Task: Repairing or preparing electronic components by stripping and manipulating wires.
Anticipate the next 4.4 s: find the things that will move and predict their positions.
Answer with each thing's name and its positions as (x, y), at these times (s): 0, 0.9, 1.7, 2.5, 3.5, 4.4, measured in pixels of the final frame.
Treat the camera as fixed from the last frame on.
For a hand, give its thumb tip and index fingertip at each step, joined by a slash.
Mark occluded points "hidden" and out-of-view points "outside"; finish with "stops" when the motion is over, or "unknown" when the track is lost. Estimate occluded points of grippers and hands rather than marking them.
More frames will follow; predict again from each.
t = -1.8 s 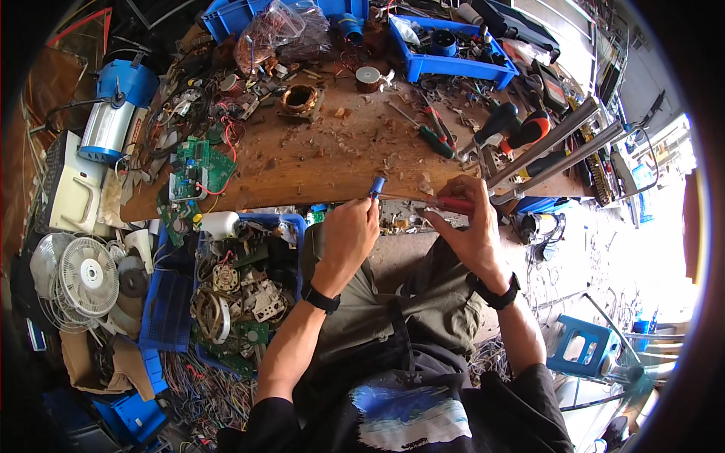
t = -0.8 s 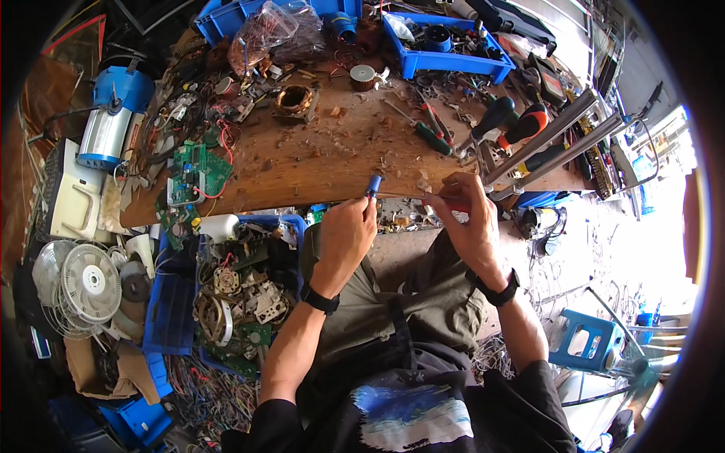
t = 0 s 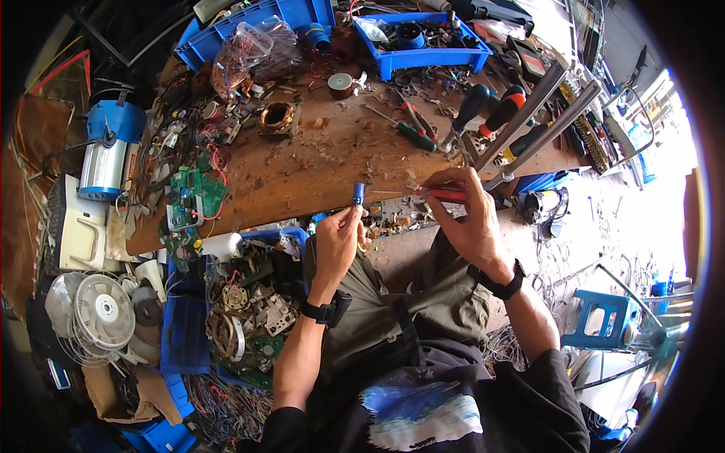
red-handled screwdriver: (436, 194) (422, 193) (421, 194) (423, 193) (435, 195) (407, 251)
blue cylindrical connector housing: (359, 193) (351, 192) (346, 191) (342, 189) (349, 176) (398, 252)
bunch of blue, red and yellow wires: (361, 241) (359, 240) (358, 244) (354, 245) (345, 205) (371, 253)
left hand: (360, 206)/(368, 216) (342, 209)/(352, 210) (338, 203)/(350, 214) (341, 199)/(345, 215) (339, 215)/(350, 227) (350, 239)/(353, 262)
right hand: (429, 199)/(439, 181) (412, 200)/(422, 184) (419, 194)/(427, 187) (412, 190)/(422, 189) (427, 185)/(432, 188) (391, 273)/(391, 250)

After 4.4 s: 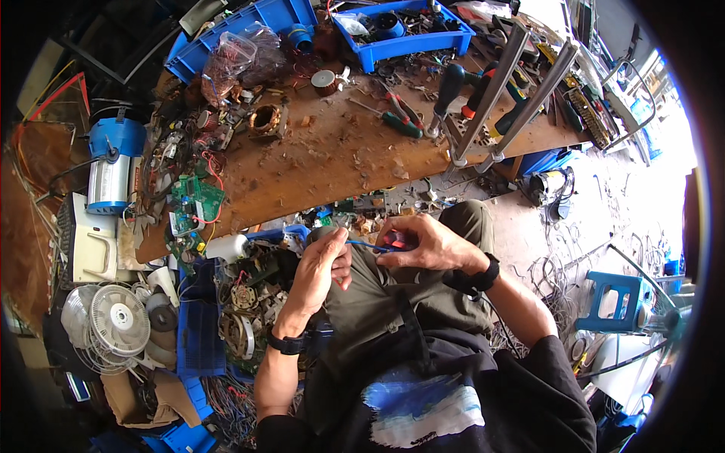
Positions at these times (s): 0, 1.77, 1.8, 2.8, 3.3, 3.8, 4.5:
red-handled screwdriver: (397, 240) (433, 229) (433, 229) (445, 319) (432, 245) (402, 209) (427, 209)
blue cylindrical connector housing: (387, 241) (415, 243) (415, 244) (416, 328) (409, 244) (379, 200) (353, 208)
bunch of blue, red and yellow wires: (360, 243) (375, 286) (376, 290) (392, 336) (346, 242) (354, 168) (335, 181)
left hand: (338, 231)/(343, 254) (379, 257)/(386, 265) (383, 261)/(392, 271) (384, 340)/(373, 359) (312, 223)/(328, 240) (375, 206)/(375, 193) (355, 211)/(350, 207)
right hand: (380, 263)/(381, 239) (412, 255)/(408, 246) (411, 255)/(408, 246) (437, 328)/(410, 313) (403, 268)/(394, 242) (380, 211)/(385, 191) (422, 214)/(437, 201)

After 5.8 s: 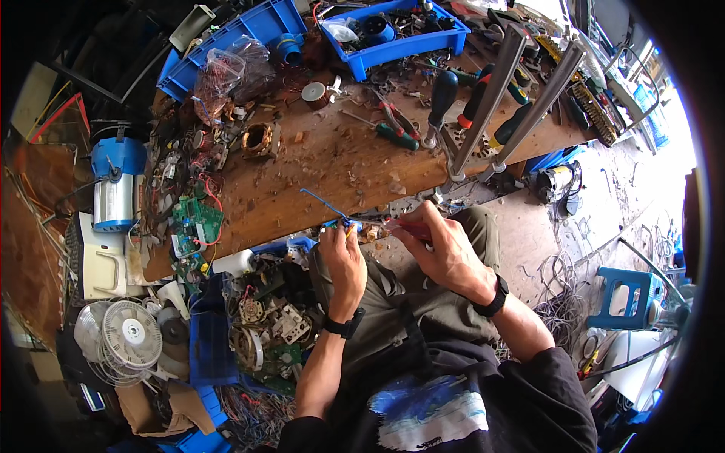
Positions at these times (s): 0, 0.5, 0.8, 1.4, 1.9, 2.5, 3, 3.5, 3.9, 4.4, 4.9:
red-handled screwdriver: (403, 228) (426, 234) (451, 224) (408, 200) (368, 201) (359, 198) (363, 192) (352, 187) (348, 173) (335, 198) (360, 192)
blue cylindrical connector housing: (346, 224) (345, 241) (345, 241) (349, 215) (350, 211) (353, 211) (354, 211) (356, 207) stops
bunch of blue, red and yellow wires: (325, 204) (323, 214) (326, 211) (337, 186) (339, 182) (341, 181) (342, 181) (344, 181) (346, 179) (351, 174) (345, 176)
left hand: (355, 231)/(348, 224) (353, 247)/(341, 234) (339, 241)/(352, 240) (347, 219)/(361, 218) (351, 217)/(363, 211) (353, 216)/(363, 216) (355, 216)/(362, 214) (356, 214)/(365, 213) (357, 213)/(371, 216) (361, 209)/(376, 206) (355, 210)/(371, 209)
right hand: (398, 233)/(412, 220) (428, 239)/(436, 231) (455, 229)/(468, 223) (408, 209)/(412, 190) (366, 209)/(373, 192) (360, 204)/(364, 188) (360, 201)/(367, 183) (351, 192)/(352, 178) (359, 146)/(358, 168) (330, 165)/(347, 171) (373, 187)/(371, 168)

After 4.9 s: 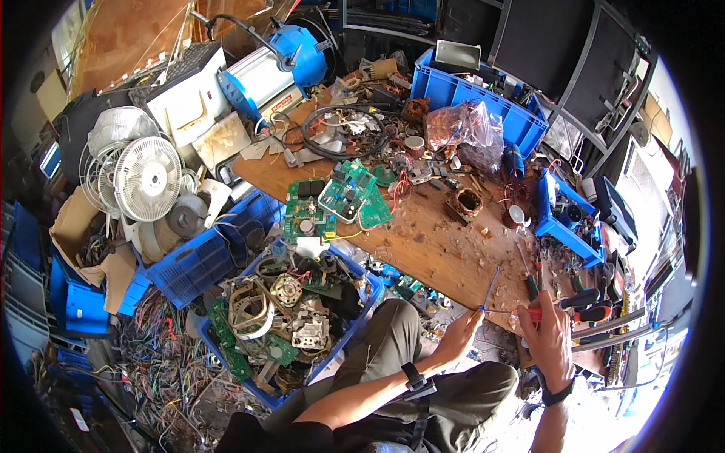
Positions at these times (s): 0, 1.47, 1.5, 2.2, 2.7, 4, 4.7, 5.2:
red-handled screwdriver: (523, 314) (526, 316) (525, 317) (540, 313) (514, 290) stops
blue cylindrical connector housing: (481, 309) (480, 307) (479, 307) (467, 308) (464, 321) (472, 365) (497, 378) (509, 381)
bunch of blue, red and yellow wires: (491, 285) (489, 286) (489, 286) (484, 285) (484, 292) (483, 370) (502, 385) (513, 389)
left hand: (482, 313)/(479, 318) (479, 312)/(477, 316) (479, 311)/(477, 316) (464, 313)/(466, 325) (464, 330)/(468, 329) (461, 371)/(480, 353) (478, 377)/(509, 366) (497, 383)/(516, 374)
right hand: (528, 316)/(537, 306) (526, 321)/(537, 307) (525, 321)/(537, 307) (542, 319)/(546, 309) (498, 323)/(500, 315) (471, 376)/(483, 360) (500, 385)/(502, 377) (513, 389)/(513, 378)

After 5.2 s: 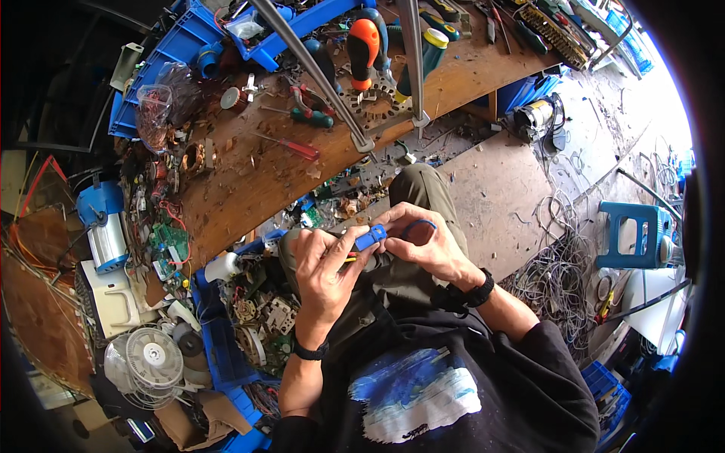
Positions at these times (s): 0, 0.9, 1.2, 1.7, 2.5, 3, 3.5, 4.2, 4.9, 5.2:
blue cylindrical connector housing: (370, 237) (390, 233) (399, 235) (468, 201) (480, 149) hidden hidden hidden hidden hidden
bunch of blue, red and yellow wires: (392, 236) (373, 250) (383, 246) (402, 230) (345, 270) (360, 245) (334, 248) (314, 264) (332, 284) (332, 277)
left hand: (367, 247)/(363, 225) (391, 240)/(382, 220) (401, 239)/(391, 222) (408, 233)/(397, 220) (321, 246)/(332, 242) (333, 235)/(342, 221) (313, 243)/(317, 228) (295, 253)/(299, 242) (317, 268)/(320, 256) (318, 264)/(321, 253)
right hand: (385, 241)/(377, 225) (399, 228)/(377, 221) (413, 233)/(390, 223) (481, 213)/(472, 209) (490, 176)/(488, 182) (389, 213)/(376, 221) (343, 238)/(344, 231) (307, 264)/(319, 268) (322, 276)/(329, 277) (332, 284)/(337, 286)

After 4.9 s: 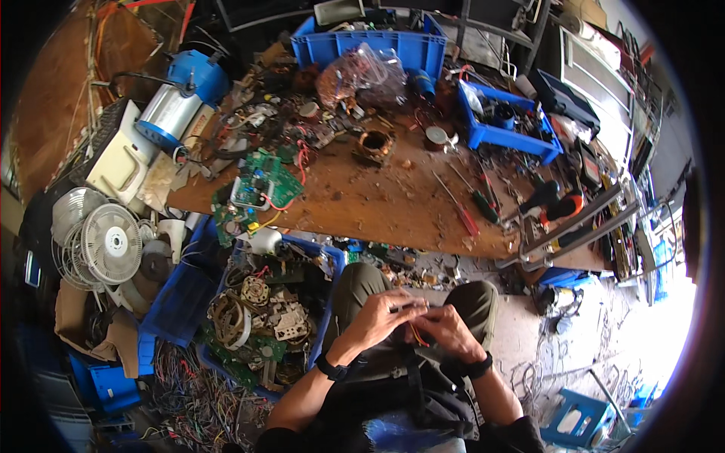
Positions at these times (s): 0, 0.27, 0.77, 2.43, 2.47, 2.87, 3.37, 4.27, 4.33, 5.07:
bunch of blue, red and yellow wires: (416, 330) (418, 325) (403, 319) (389, 318) (389, 319) (386, 318) (380, 316) (395, 303) (397, 304) (398, 323)
left hand: (421, 311)/(424, 303) (416, 308)/(420, 301) (401, 306)/(403, 299) (375, 305)/(383, 305) (378, 307)/(385, 307) (384, 313)/(383, 315) (380, 310)/(378, 313) (381, 298)/(383, 287) (382, 298)/(384, 287) (379, 306)/(389, 304)
right hand: (412, 319)/(408, 323) (417, 330)/(412, 334) (406, 331)/(404, 330) (406, 333)/(401, 334) (405, 335)/(401, 336) (397, 332)/(397, 319) (388, 334)/(386, 332) (401, 317)/(387, 315) (402, 317)/(389, 313) (412, 335)/(401, 340)

